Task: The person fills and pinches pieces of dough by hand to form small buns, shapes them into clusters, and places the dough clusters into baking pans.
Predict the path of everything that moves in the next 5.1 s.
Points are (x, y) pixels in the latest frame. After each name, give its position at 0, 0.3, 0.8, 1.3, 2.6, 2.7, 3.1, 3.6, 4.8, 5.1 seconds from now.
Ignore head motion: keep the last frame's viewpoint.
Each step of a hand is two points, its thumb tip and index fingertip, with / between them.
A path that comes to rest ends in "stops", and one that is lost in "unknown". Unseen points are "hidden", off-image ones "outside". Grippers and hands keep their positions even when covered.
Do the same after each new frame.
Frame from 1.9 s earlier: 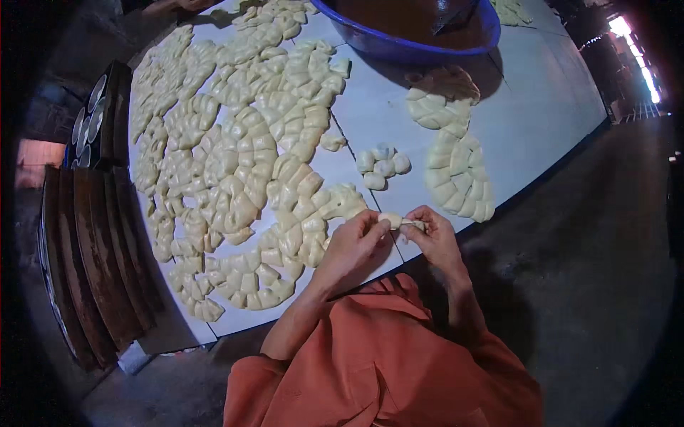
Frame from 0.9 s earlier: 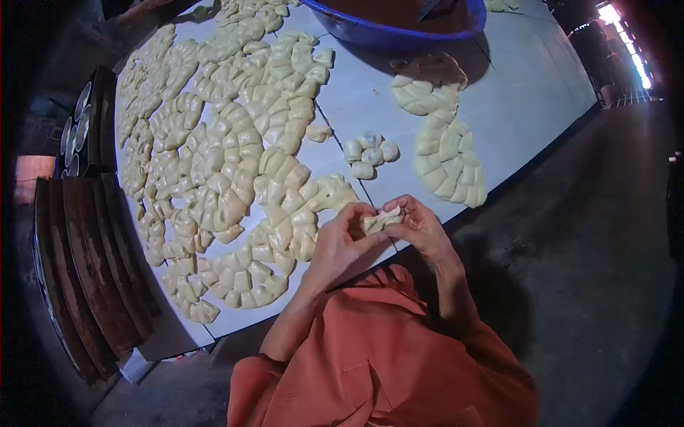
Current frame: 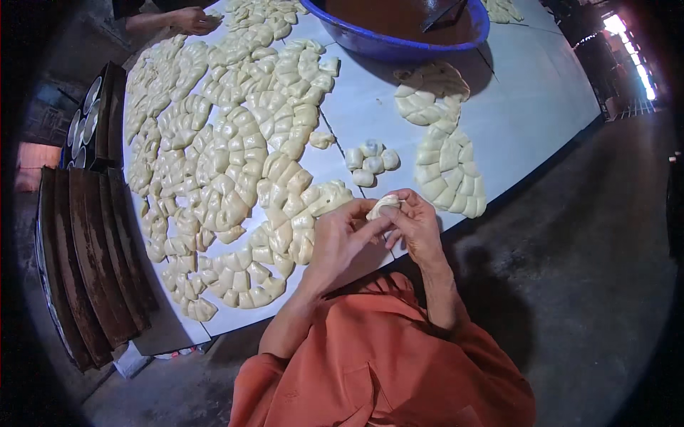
small dough piece: (384, 205) (402, 177) (396, 85) (397, 49) (359, 158) (356, 158) (367, 163) (383, 201) hidden hidden
cluster of small dough buns: (371, 161) (371, 161) (371, 161) (371, 161) (371, 161) (371, 161) (371, 161) (371, 161) (354, 168) (186, 226)
left hand: (385, 221)/(373, 198) (377, 188)/(357, 154) (405, 138)/(370, 103) (376, 149)/(373, 134) (348, 132)/(351, 132) (346, 134)/(351, 134) (356, 161)/(363, 151) (372, 189)/(370, 183) (370, 180)/(358, 146) (230, 220)/(200, 172)
right hand: (387, 205)/(385, 196) (392, 185)/(400, 167) (414, 62)/(408, 62) (384, 39)/(389, 41) (358, 145)/(354, 138) (360, 159)/(356, 147) (367, 158)/(373, 147) (383, 201)/(388, 186) (373, 166)/(366, 148) (235, 190)/(224, 170)

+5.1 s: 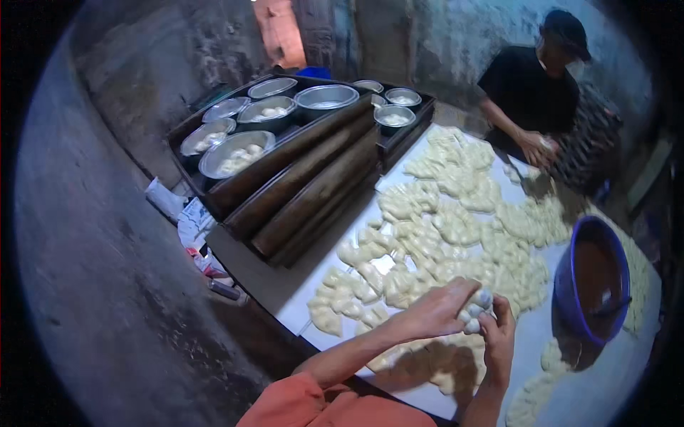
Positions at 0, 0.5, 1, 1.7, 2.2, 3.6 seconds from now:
cluster of small dough buns: (477, 311) (219, 96) (229, 108) hidden hidden hidden
left hand: (459, 320)/(476, 282) (225, 119)/(228, 79) (230, 117)/(237, 97) (205, 107)/(206, 87) (179, 254)/(192, 220) (470, 364)/(483, 364)
right hand: (481, 313)/(483, 295) (235, 92)/(246, 82) (247, 106)/(252, 104) (309, 68)/(317, 61) (492, 365)/(501, 361) (470, 376)/(480, 376)

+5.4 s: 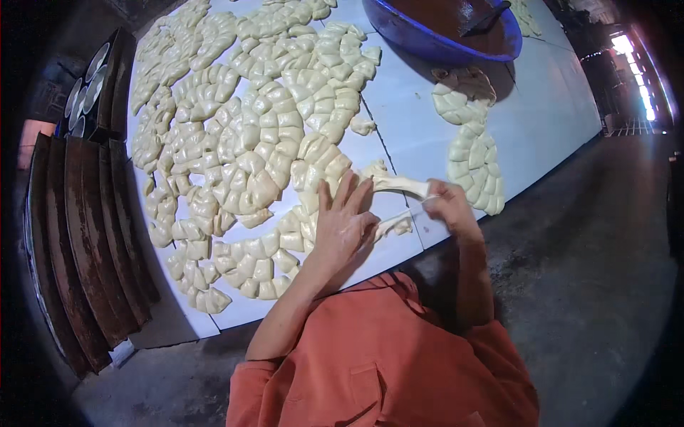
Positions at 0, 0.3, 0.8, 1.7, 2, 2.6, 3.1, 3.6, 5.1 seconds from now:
small dough piece: (408, 187) (425, 179) (429, 197) (423, 191) (425, 180) (438, 132) (427, 36) (442, 29) (406, 156)
left hand: (374, 226)/(373, 221) (384, 213)/(389, 187) (416, 194)/(422, 171) (415, 187)/(411, 175) (415, 172)/(404, 135) (460, 142)/(432, 102) (401, 141)/(395, 126) (419, 104)/(418, 100) (400, 146)/(408, 140)
right hand: (422, 208)/(425, 208) (435, 179)/(436, 151) (423, 193)/(424, 187) (424, 182)/(421, 167) (417, 182)/(416, 168) (455, 115)/(452, 104) (427, 35)/(426, 32) (439, 10)/(435, 13) (405, 148)/(415, 138)

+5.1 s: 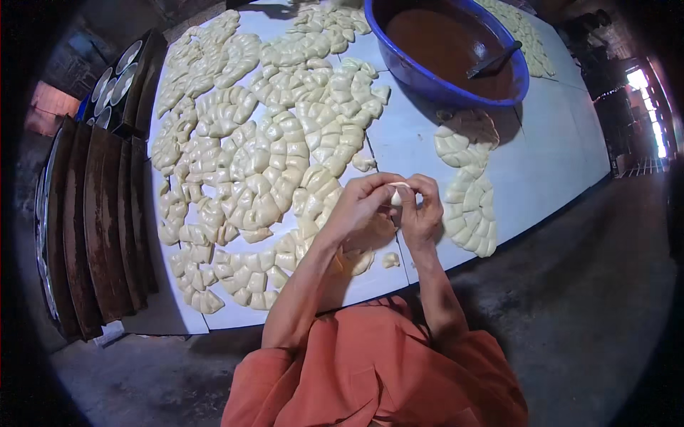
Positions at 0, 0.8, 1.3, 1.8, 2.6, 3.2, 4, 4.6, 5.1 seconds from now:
small dough piece: hidden (379, 218) (395, 224) (401, 222) (433, 212) (422, 197) (436, 86) (447, 97) (403, 156)
left hand: (393, 185)/(402, 179) (342, 197)/(342, 180) (378, 226)/(387, 209) (386, 223)/(393, 209) (395, 245)/(399, 195) (416, 187)/(404, 154) (394, 162)/(393, 151) (425, 123)/(436, 124) (389, 153)/(388, 145)
right hand: (398, 187)/(408, 179) (386, 226)/(395, 206) (389, 222)/(397, 217) (396, 221)/(402, 213) (439, 214)/(437, 198) (418, 197)/(424, 192) (435, 78)/(437, 77) (450, 70)/(447, 73) (399, 165)/(408, 141)

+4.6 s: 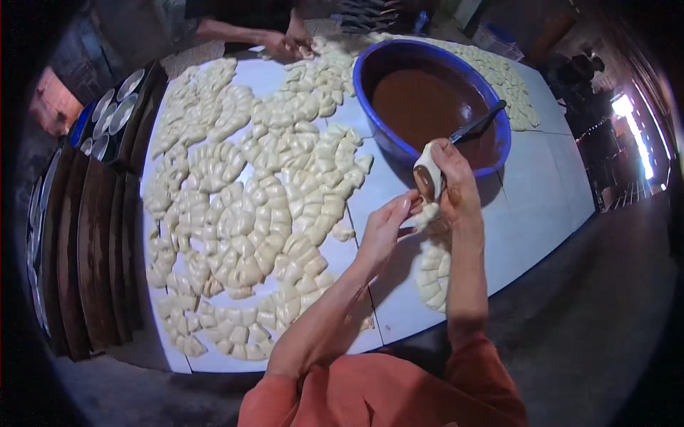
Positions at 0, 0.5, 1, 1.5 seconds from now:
small dough piece: (429, 172) (383, 228) (374, 242) (380, 255)
left hand: (405, 198)/(417, 197) (370, 226)/(370, 216) (374, 227)/(376, 223) (380, 248)/(386, 240)
right hand: (433, 145)/(431, 147) (379, 237)/(388, 216) (381, 248)/(377, 236) (385, 241)/(394, 236)

